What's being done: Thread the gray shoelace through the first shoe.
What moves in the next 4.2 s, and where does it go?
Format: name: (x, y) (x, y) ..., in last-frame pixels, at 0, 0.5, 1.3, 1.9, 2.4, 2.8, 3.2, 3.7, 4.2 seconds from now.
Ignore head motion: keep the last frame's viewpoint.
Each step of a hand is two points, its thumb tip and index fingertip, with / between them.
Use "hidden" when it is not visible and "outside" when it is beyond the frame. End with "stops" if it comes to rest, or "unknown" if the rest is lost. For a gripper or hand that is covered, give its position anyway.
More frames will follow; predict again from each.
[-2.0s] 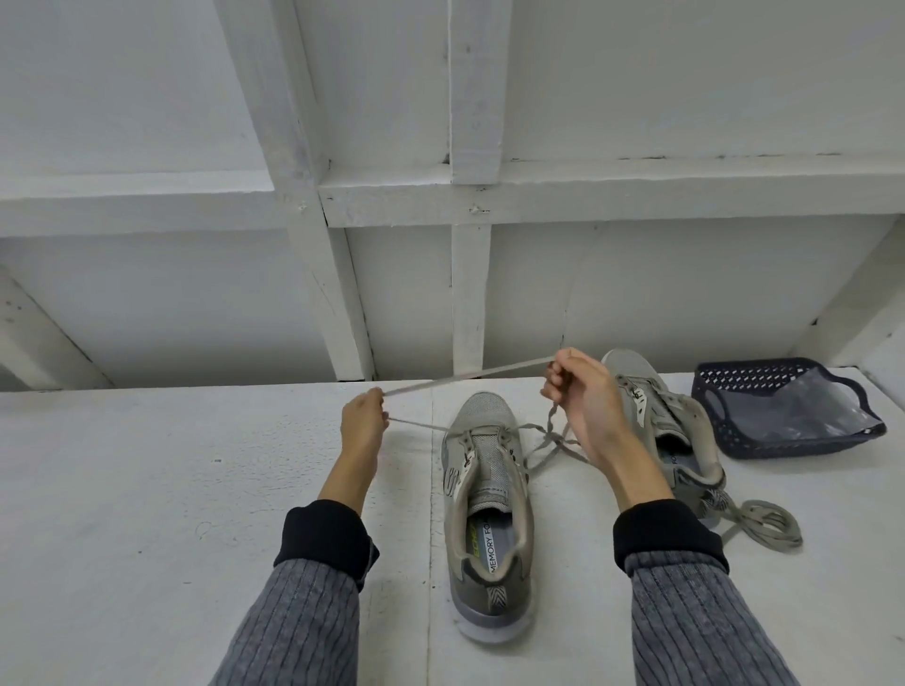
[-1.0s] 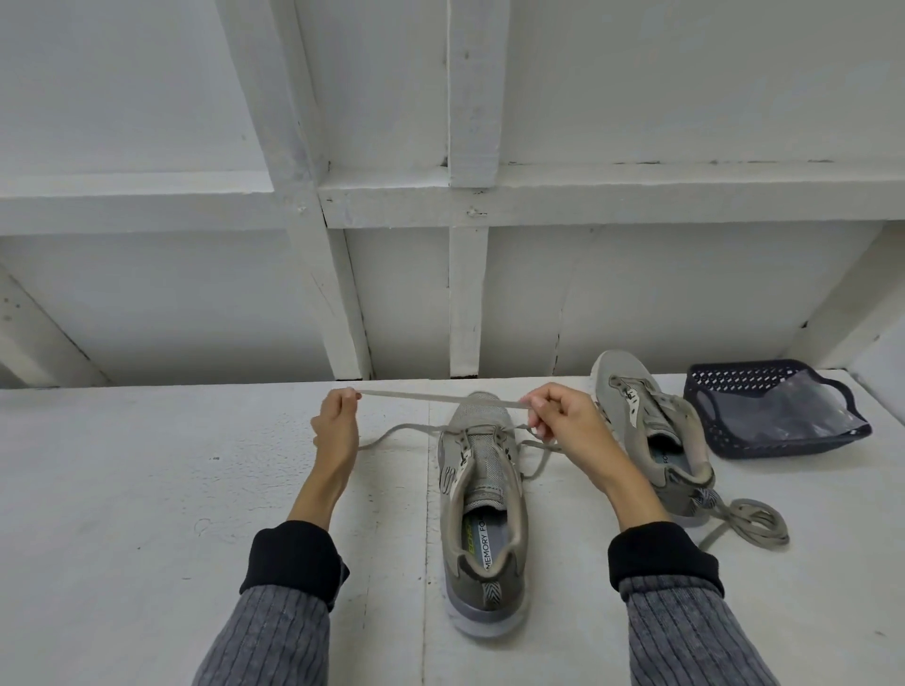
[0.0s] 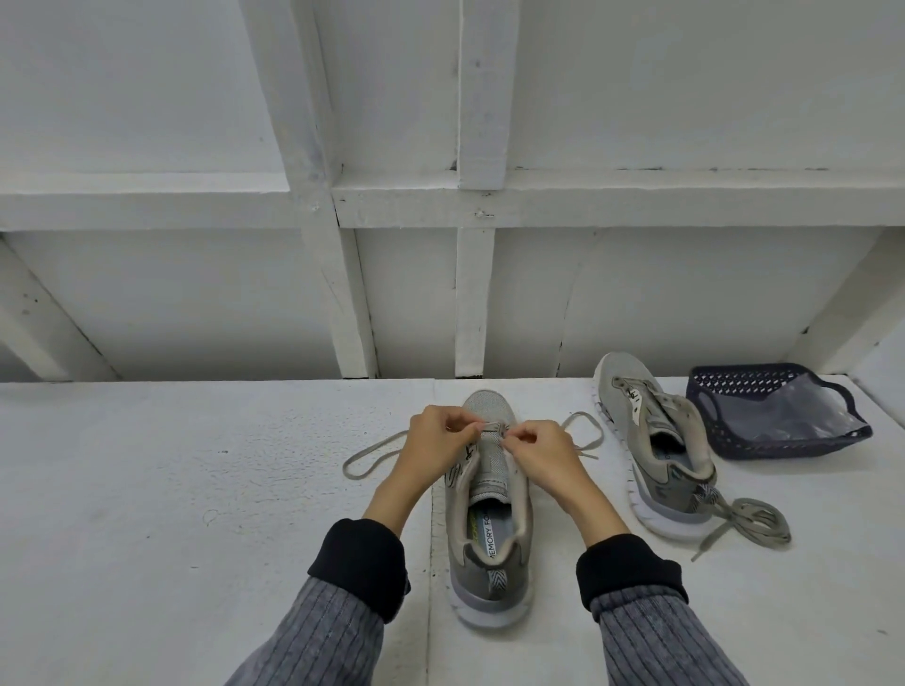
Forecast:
gray shoelace: (484, 429) (495, 431) (516, 427) (526, 429) (531, 427) (527, 435) (526, 440) stops
left hand: (480, 423)/(483, 425) (491, 438)/(493, 444) (471, 421)/(477, 419) (473, 419)/(483, 418) (489, 445)/(491, 423) (487, 447)/(455, 419) (485, 450)/(454, 422) (477, 431)/(475, 410) (519, 429)/(515, 432)
right hand: (506, 436)/(500, 440) (525, 449)/(504, 439) (579, 368)/(571, 372) (556, 381)/(556, 396) (572, 381)/(567, 395) (537, 415)/(536, 429) (528, 444)/(533, 458) (543, 451)/(537, 454) (561, 444)/(542, 397)

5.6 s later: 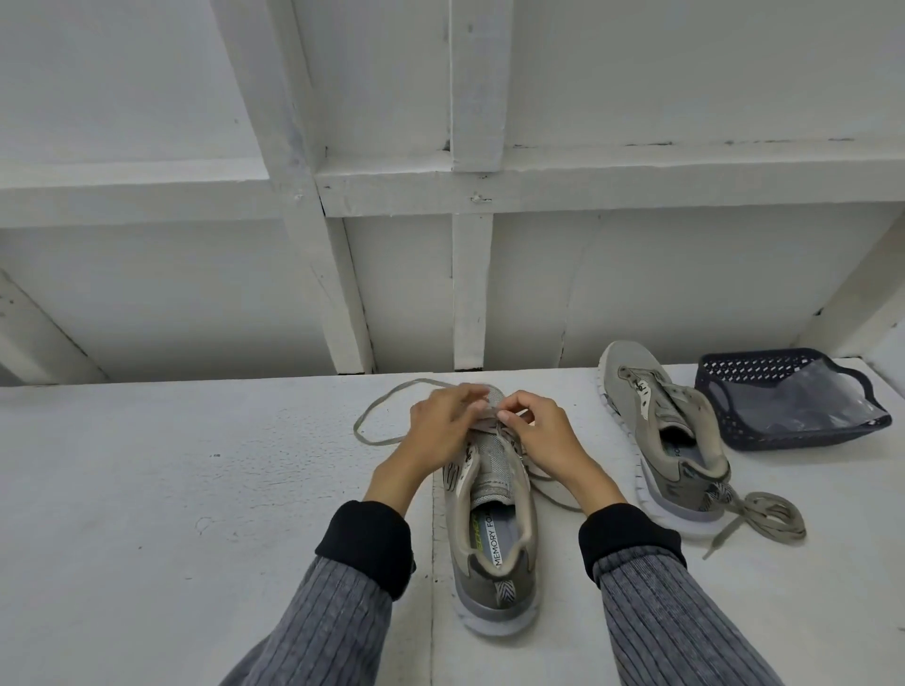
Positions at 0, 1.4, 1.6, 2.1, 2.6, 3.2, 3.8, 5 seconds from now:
gray shoelace: (488, 421) (509, 392) (502, 418) (523, 424) (487, 424) (476, 426) (471, 433) (461, 434)
left hand: (483, 399)/(488, 392) (399, 343)/(400, 366) (426, 355)/(426, 384) (437, 390)/(451, 408) (466, 411)/(454, 424) (461, 430)/(462, 435) (447, 441)/(461, 444) (371, 413)/(377, 416)
right hand: (499, 412)/(493, 413) (576, 401)/(576, 420) (552, 399)/(547, 395) (552, 361)/(549, 385) (486, 395)/(476, 387) (482, 418)/(481, 421) (477, 436)/(473, 442) (489, 452)/(499, 426)

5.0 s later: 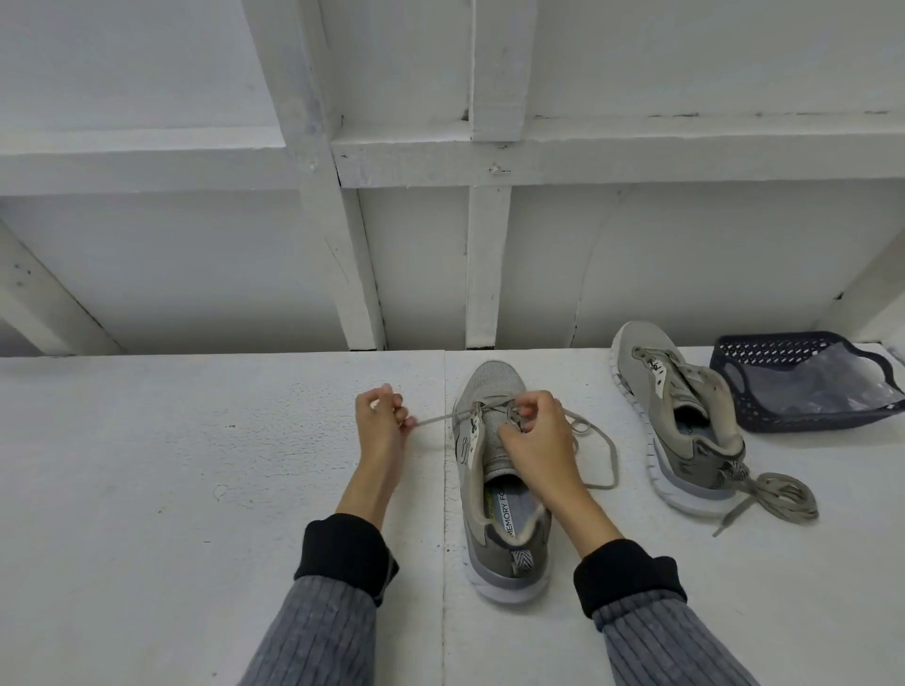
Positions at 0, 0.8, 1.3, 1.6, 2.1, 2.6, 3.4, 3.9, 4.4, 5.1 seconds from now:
gray shoelace: (474, 410) (474, 406) (480, 405) (472, 406) (495, 406) (495, 406) (494, 395) (487, 359) (516, 379) (505, 399)
left hand: (384, 387)/(390, 390) (412, 391)/(424, 404) (441, 398)/(444, 389) (399, 395)/(407, 406) (469, 407)/(472, 410) (454, 401)/(465, 421) (480, 392)/(484, 386) (386, 390)/(398, 389) (490, 357)/(505, 378) (496, 392)/(501, 379)
right hand: (502, 427)/(512, 402) (510, 422)/(515, 425) (509, 422)/(514, 423) (513, 420)/(518, 423) (527, 394)/(523, 406) (535, 415)/(530, 416) (503, 386)/(504, 378) (585, 331)/(575, 324) (536, 356)/(531, 358) (522, 383)/(514, 382)

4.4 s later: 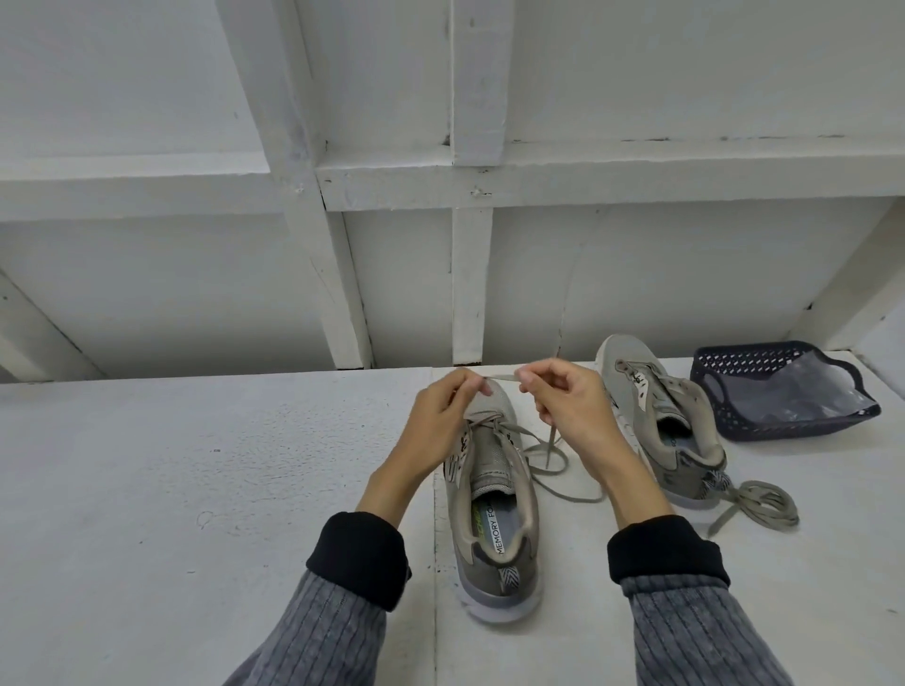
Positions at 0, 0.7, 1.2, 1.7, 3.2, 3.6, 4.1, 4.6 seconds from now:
gray sneaker: (492, 498) (492, 498) (492, 498) (497, 499) (495, 501) (491, 502) (476, 477) (473, 474)
gray shoelace: (502, 396) (492, 416) (488, 419) (497, 424) (509, 423) (486, 424) (492, 410) (499, 415)
left hand: (476, 375)/(491, 396) (483, 409)/(487, 396) (474, 411)/(478, 405) (495, 430)/(497, 431) (504, 451)/(490, 430) (465, 453)/(469, 459) (445, 434)/(443, 430) (445, 437)/(440, 430)
right hand: (521, 373)/(517, 375) (508, 400)/(501, 399) (504, 427)/(501, 420) (525, 439)/(502, 432) (540, 400)/(535, 410) (518, 431)/(508, 437) (527, 403)/(530, 415) (549, 450)/(552, 465)

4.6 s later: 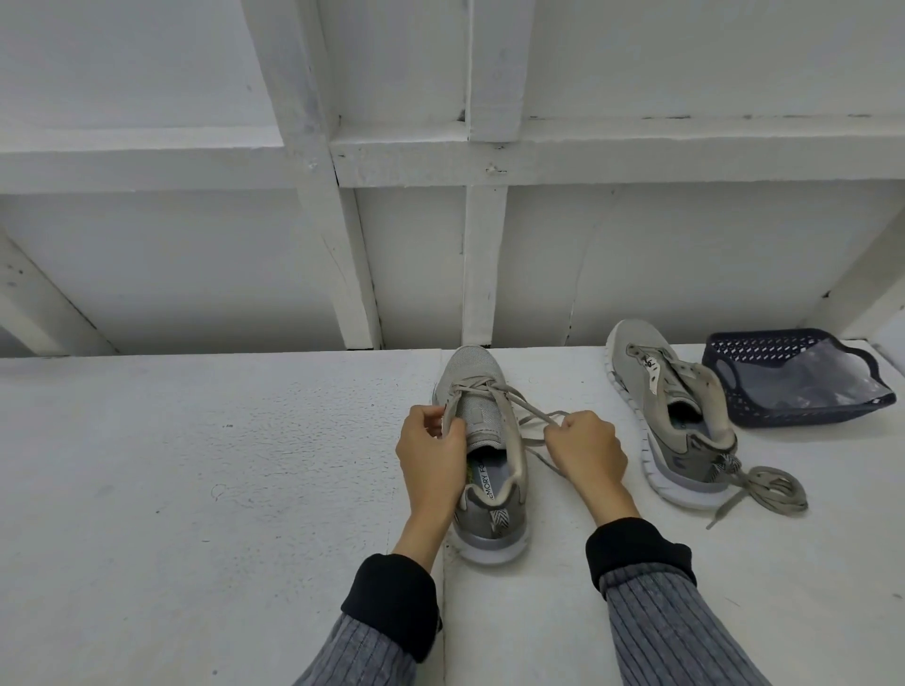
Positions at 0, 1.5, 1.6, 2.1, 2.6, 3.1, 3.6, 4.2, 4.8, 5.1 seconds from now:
gray shoelace: (509, 396) (497, 391) (498, 390) (462, 391) (462, 389) (472, 393) stops
left hand: (455, 417)/(451, 410) (445, 397)/(453, 392) (444, 398)/(452, 392) (439, 406)/(456, 400) (453, 394)/(456, 399) (379, 427)/(391, 425) (424, 384)/(437, 393) (450, 396)/(453, 399) (441, 395)/(451, 396) (425, 396)/(439, 411)
right hand: (559, 432)/(561, 446) (540, 383)/(529, 388) (542, 376)/(524, 379) (465, 394)/(464, 400) (466, 392)/(465, 385) (504, 409)/(512, 414) (505, 408)/(512, 413) (505, 408)/(512, 413) (513, 388)/(503, 391) (522, 403)/(519, 411)

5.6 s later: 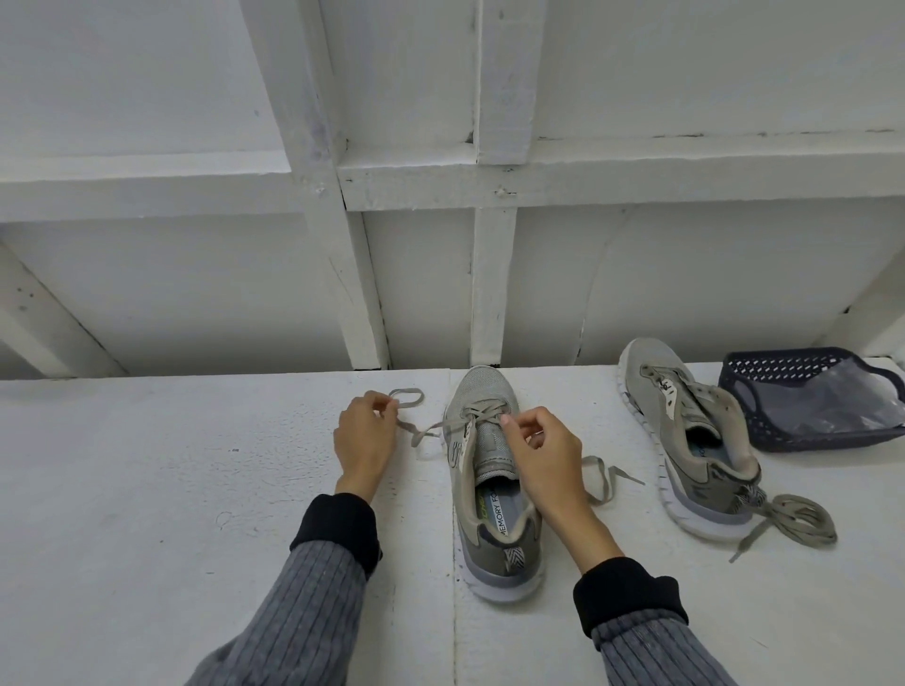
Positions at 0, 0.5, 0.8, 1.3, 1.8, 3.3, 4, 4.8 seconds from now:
gray shoelace: (460, 417) (455, 418) (455, 416) (457, 423) (498, 415) (517, 421) (507, 419) (518, 422)
left hand: (391, 398)/(393, 401) (401, 432)/(404, 442) (394, 414)/(390, 409) (406, 470)/(417, 464) (497, 413)/(498, 408) (478, 440)/(469, 431) (472, 449)/(468, 420) (474, 450)/(475, 417)
right hand: (504, 415)/(509, 428) (517, 415)/(515, 439) (518, 416)/(517, 439) (517, 416)/(516, 439) (527, 426)/(516, 444) (620, 446)/(615, 444) (566, 410)/(551, 414) (585, 464)/(587, 464)

